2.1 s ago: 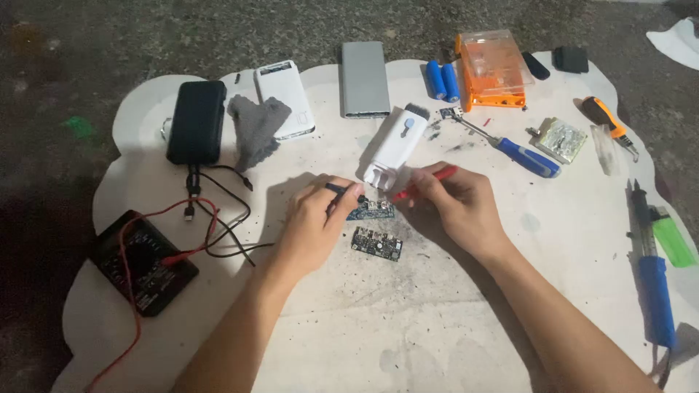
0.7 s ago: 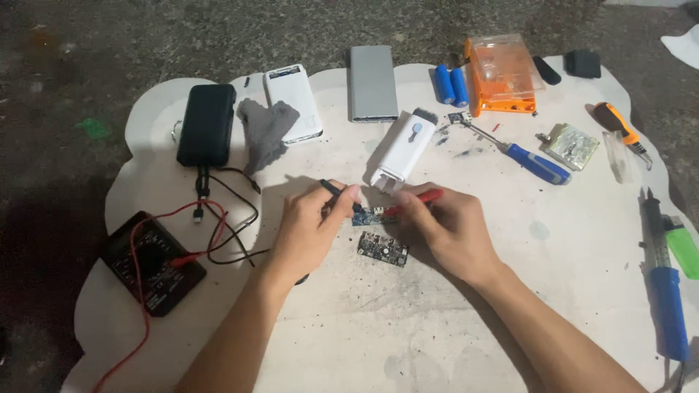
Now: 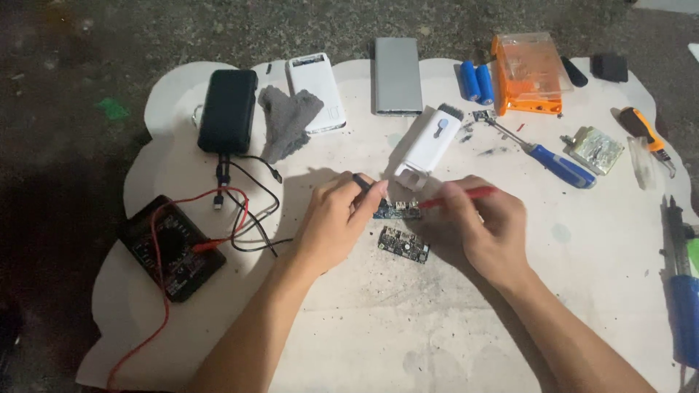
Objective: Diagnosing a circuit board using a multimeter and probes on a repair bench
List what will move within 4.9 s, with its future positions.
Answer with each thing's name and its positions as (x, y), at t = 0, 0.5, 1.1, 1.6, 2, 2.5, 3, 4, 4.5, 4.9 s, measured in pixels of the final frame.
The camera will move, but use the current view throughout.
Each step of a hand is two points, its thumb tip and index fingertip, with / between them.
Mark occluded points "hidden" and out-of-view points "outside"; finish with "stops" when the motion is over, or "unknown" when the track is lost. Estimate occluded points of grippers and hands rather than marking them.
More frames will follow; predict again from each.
right hand: (444, 186)/(434, 201) (431, 194)/(426, 204) (429, 198)/(420, 207) (432, 192)/(427, 206) (443, 187)/(433, 206) (432, 197)/(425, 209) (432, 193)/(424, 204) (442, 195)/(434, 207) (430, 197)/(426, 208) (431, 202)/(427, 216)

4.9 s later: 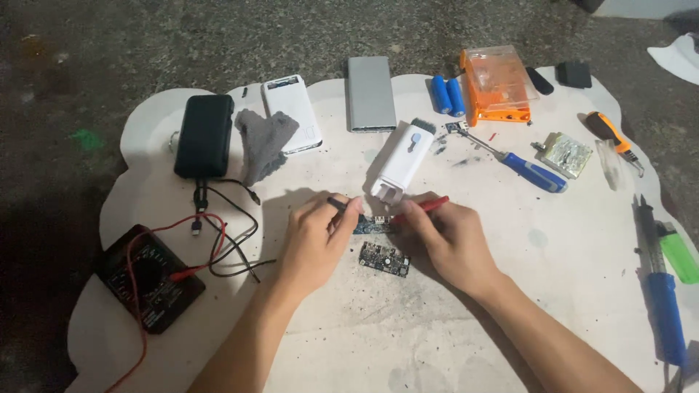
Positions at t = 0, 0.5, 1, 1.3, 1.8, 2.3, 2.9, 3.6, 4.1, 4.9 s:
black multimeter probe: (343, 206) (343, 210) (344, 211) (337, 207) (342, 209) (344, 210) (345, 211) (340, 210) (355, 218) (352, 214)
red multimeter probe: (419, 210) (420, 213) (418, 216) (432, 212) (425, 213) (428, 213) (428, 214) (434, 212) (421, 216) (419, 213)
left hand: (357, 202)/(358, 216) (359, 205)/(359, 219) (360, 202)/(360, 218) (349, 201)/(356, 216) (356, 205)/(356, 223) (360, 206)/(359, 221) (361, 208)/(362, 219) (354, 201)/(359, 212) (371, 216)/(370, 230) (370, 212)/(361, 230)
right hand: (407, 211)/(404, 225) (408, 208)/(402, 219) (403, 210)/(400, 228) (418, 202)/(408, 221) (409, 205)/(400, 218) (413, 207)/(406, 223) (410, 206)/(406, 219) (419, 202)/(410, 219) (402, 211)/(396, 224) (400, 211)/(400, 226)

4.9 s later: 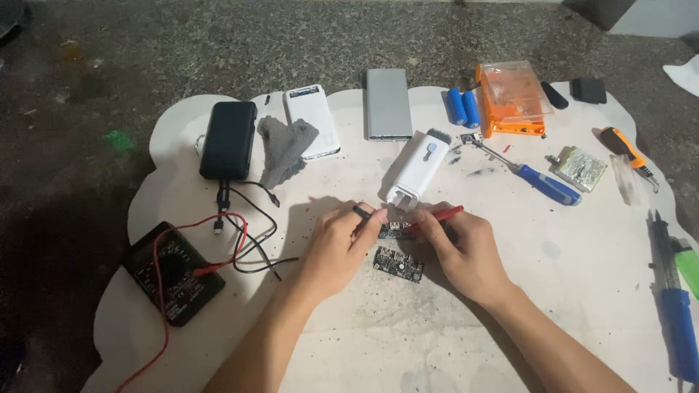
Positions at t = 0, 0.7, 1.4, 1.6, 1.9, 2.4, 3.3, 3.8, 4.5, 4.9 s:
black multimeter probe: (368, 216) (355, 213) (361, 216) (362, 216) (364, 217) (362, 215) (352, 207) (363, 213) (357, 210) (351, 206)
red multimeter probe: (434, 218) (448, 219) (435, 224) (443, 223) (425, 224) (431, 222) (442, 216) (436, 221) (451, 211) (458, 208)
left hand: (386, 215)/(375, 233) (371, 204)/(376, 219) (379, 213)/(377, 229) (381, 216)/(381, 232) (381, 215)/(379, 231) (380, 214)/(379, 228) (366, 199)/(369, 216) (380, 207)/(374, 226) (372, 206)/(372, 226) (364, 201)/(369, 219)
right hand: (414, 216)/(414, 231) (431, 213)/(421, 222) (415, 223)/(405, 233) (412, 219)/(400, 225) (402, 223)/(405, 230) (415, 220)/(411, 222) (425, 212)/(417, 216) (417, 220)/(408, 228) (439, 198)/(431, 219) (451, 196)/(439, 212)

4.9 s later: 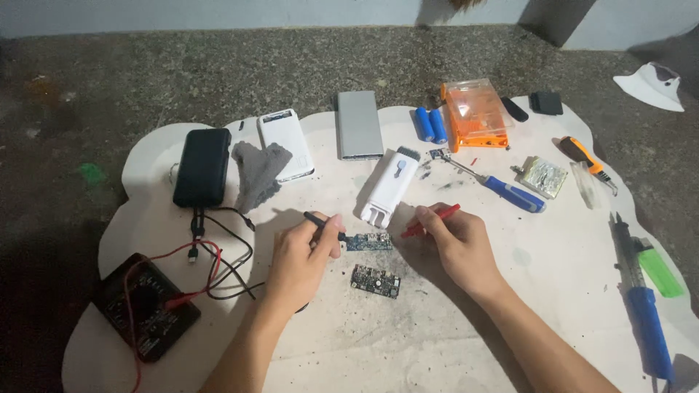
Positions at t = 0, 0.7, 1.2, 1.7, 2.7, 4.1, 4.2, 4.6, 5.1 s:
black multimeter probe: (324, 226) (327, 227) (328, 229) (331, 229) (332, 229) (347, 234) (347, 234) (344, 230) (323, 229)
red multimeter probe: (430, 222) (425, 224) (423, 226) (410, 233) (451, 216) (418, 227) (419, 224) (448, 219) (417, 225)
left hand: (336, 220)/(343, 238) (337, 222)/(344, 239) (338, 222)/(349, 234) (344, 222)/(349, 234) (346, 226)/(350, 233) (360, 229)/(360, 240) (361, 229)/(360, 243) (357, 231)/(358, 244) (336, 221)/(344, 228)
right hand: (423, 210)/(414, 226) (414, 215)/(409, 233) (412, 218)/(409, 235) (393, 232)/(386, 230) (445, 200)/(426, 221) (402, 218)/(400, 228) (401, 215)/(398, 230) (445, 209)/(433, 226) (403, 220)/(402, 234)

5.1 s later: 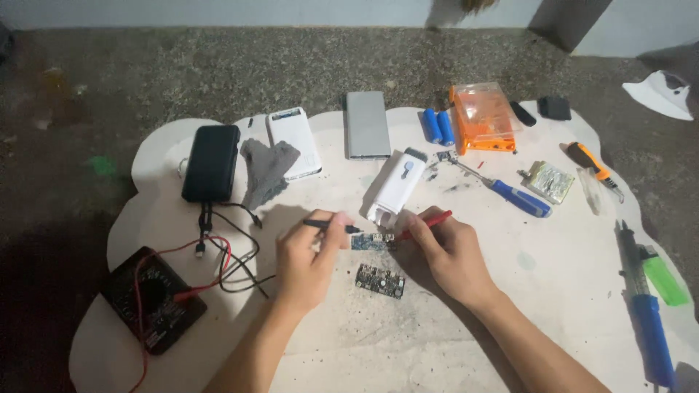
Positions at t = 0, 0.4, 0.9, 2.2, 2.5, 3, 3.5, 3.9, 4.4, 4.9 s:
black multimeter probe: (331, 226) (347, 229) (346, 229) (336, 222) (322, 219) (332, 223) (339, 224) (342, 226) (338, 223) (348, 212)
red multimeter probe: (424, 225) (429, 224) (422, 233) (420, 230) (407, 232) (412, 229) (410, 234) (413, 225) (426, 215) (427, 215)
left hand: (343, 218)/(352, 226) (361, 228)/(363, 245) (359, 226)/(362, 243) (347, 216)/(351, 234) (328, 209)/(341, 229) (343, 215)/(346, 234) (354, 221)/(348, 238) (354, 223)/(347, 244) (352, 216)/(351, 235) (362, 209)/(358, 236)
right hand: (410, 219)/(408, 234) (410, 217)/(405, 230) (404, 231)/(399, 244) (396, 229)/(390, 246) (392, 227)/(387, 242) (397, 225)/(395, 239) (396, 230)/(388, 239) (394, 220)/(391, 237) (415, 208)/(414, 230) (409, 204)/(402, 218)

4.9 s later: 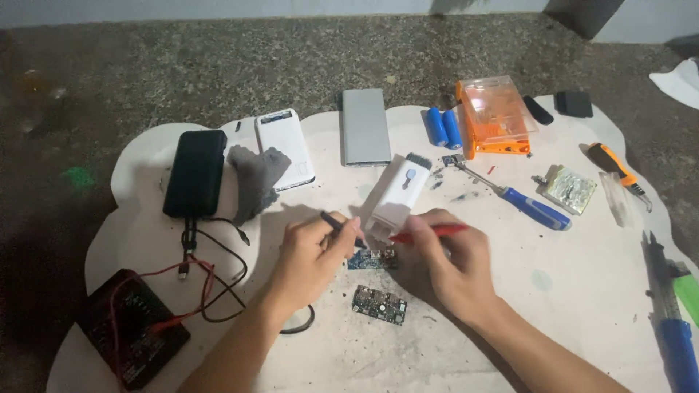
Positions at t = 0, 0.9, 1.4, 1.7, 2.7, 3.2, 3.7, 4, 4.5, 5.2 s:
red multimeter probe: (429, 233) (421, 241) (424, 231) (421, 245) (433, 237) (421, 239) (428, 236) (421, 235) (428, 236) (421, 240)
left hand: (357, 226)/(353, 256) (360, 225)/(348, 248) (367, 232)/(363, 254) (367, 229)/(363, 252) (361, 226)/(363, 249) (356, 224)/(363, 245) (350, 220)/(359, 239) (359, 225)/(363, 245) (354, 221)/(363, 240) (359, 224)/(366, 249)
right hand: (409, 221)/(401, 235) (403, 236)/(396, 251) (403, 222)/(399, 241) (409, 236)/(408, 256) (407, 231)/(404, 252) (400, 231)/(392, 249) (405, 230)/(403, 248) (405, 232)/(406, 248) (407, 228)/(401, 246) (401, 235)/(396, 251)

